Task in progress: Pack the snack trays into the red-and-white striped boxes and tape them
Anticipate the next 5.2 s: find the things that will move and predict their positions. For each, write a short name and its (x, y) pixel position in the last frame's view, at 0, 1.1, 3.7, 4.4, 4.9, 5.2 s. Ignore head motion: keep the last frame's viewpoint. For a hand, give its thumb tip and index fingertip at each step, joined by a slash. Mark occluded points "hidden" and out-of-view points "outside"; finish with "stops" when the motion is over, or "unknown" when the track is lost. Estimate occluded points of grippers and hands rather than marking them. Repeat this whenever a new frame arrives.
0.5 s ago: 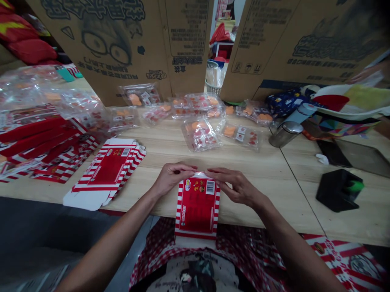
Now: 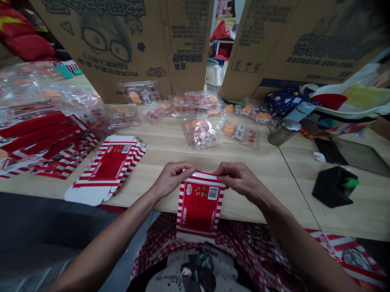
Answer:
red-and-white striped box: (199, 206) (205, 168) (234, 163) (218, 162) (217, 159) (196, 153)
black tape dispenser: (335, 187) (335, 187) hidden (283, 163) stops
left hand: (196, 170)/(199, 171) (207, 189)/(216, 188) (224, 156)/(233, 152) (218, 167)/(217, 154) (223, 160)/(221, 157) (176, 138)/(170, 137)
right hand: (215, 179)/(216, 181) (213, 177)/(208, 182) unknown

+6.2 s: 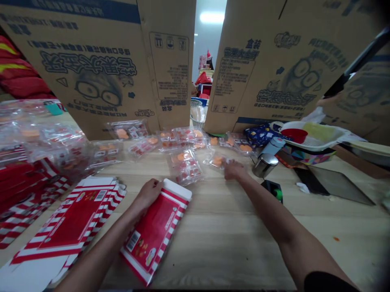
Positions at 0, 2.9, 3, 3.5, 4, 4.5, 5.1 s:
red-and-white striped box: (156, 230) outside outside outside outside outside (178, 223)
clear wrapped snack tray: (221, 161) (191, 234) (193, 209) (176, 228) (174, 244) hidden hidden
left hand: (163, 184)/(162, 190) (165, 238)/(172, 230) (159, 237)/(167, 232) (156, 233)/(165, 222) (161, 248)/(166, 236) (161, 271)/(154, 279) (166, 213)/(147, 199)
right hand: (221, 171)/(222, 165) (191, 203)/(173, 196) (197, 194)/(179, 173) (188, 220)/(173, 216) (188, 240)/(186, 250) (195, 262)/(195, 268) (206, 214)/(206, 196)

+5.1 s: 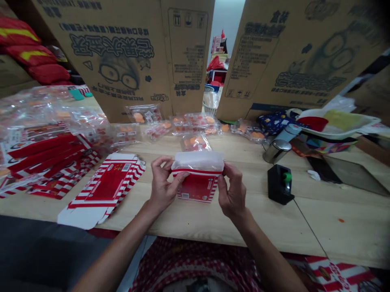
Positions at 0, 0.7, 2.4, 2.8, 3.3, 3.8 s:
red-and-white striped box: (197, 182) (194, 185) (221, 186) (224, 186) (225, 188) (214, 187)
left hand: (187, 174)/(171, 161) (177, 175)/(185, 171) (221, 180)/(225, 177) (223, 183)/(227, 180) (214, 185)/(223, 186) (209, 191)/(215, 185)
right hand: (220, 179)/(222, 162) (216, 179)/(211, 167) unknown

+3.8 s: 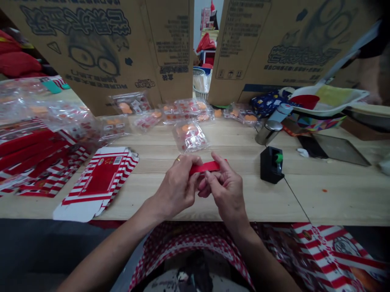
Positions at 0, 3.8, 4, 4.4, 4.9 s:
red-and-white striped box: (99, 179) hidden (201, 164) (191, 176) (190, 200)

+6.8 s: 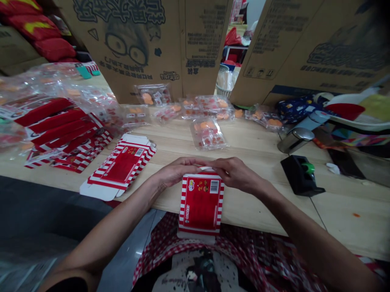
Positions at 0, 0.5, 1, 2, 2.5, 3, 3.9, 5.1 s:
red-and-white striped box: (201, 203) (201, 205) (199, 205) (226, 177) (239, 164) (242, 168) (247, 169) (227, 161)
black tape dispenser: (302, 175) (302, 175) (302, 175) (311, 170) (302, 171) (299, 169) (305, 173) (305, 173)
left hand: (204, 172)/(211, 165) (201, 165)/(204, 169) (198, 170)/(201, 173) unknown
right hand: (214, 171)/(202, 171) (215, 173)/(212, 182) (213, 178)/(214, 188) (311, 178)/(308, 168) (305, 178)/(306, 179) (304, 177)/(305, 177) (299, 189)/(293, 190) (258, 174)/(279, 152)

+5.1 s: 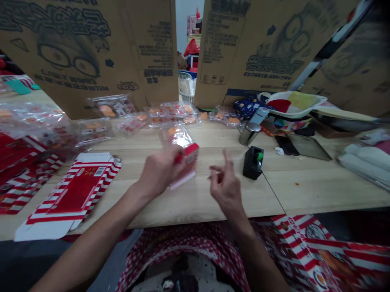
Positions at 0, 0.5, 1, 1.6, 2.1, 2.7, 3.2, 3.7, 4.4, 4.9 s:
red-and-white striped box: (184, 165) (165, 180) (156, 191) (143, 199) (175, 210) (171, 216) (175, 217) (178, 224) (175, 227) (172, 222)
black tape dispenser: (253, 162) (264, 165) (276, 174) (276, 174) (276, 174) (276, 174) (276, 174) (276, 174) (276, 174) hidden
clear wrapped snack tray: (177, 136) (177, 136) (177, 136) (178, 136) (204, 137) (202, 153) (202, 156) (202, 157) (190, 171) hidden
left hand: (184, 158)/(180, 156) (147, 175)/(144, 172) (175, 167)/(174, 166) (143, 159)/(147, 165) (170, 169)/(169, 178) (166, 174)/(167, 182) (167, 175)/(167, 171) (163, 179)/(169, 181) (166, 183)/(167, 179) (166, 187)/(164, 172)
right hand: (216, 170)/(230, 147) (264, 173)/(281, 154) (231, 160)/(232, 150) (193, 138)/(189, 133) (222, 139)/(219, 134) (216, 144)/(213, 139) (217, 149)/(208, 140) (218, 147)/(214, 148) (206, 159)/(200, 161) unknown

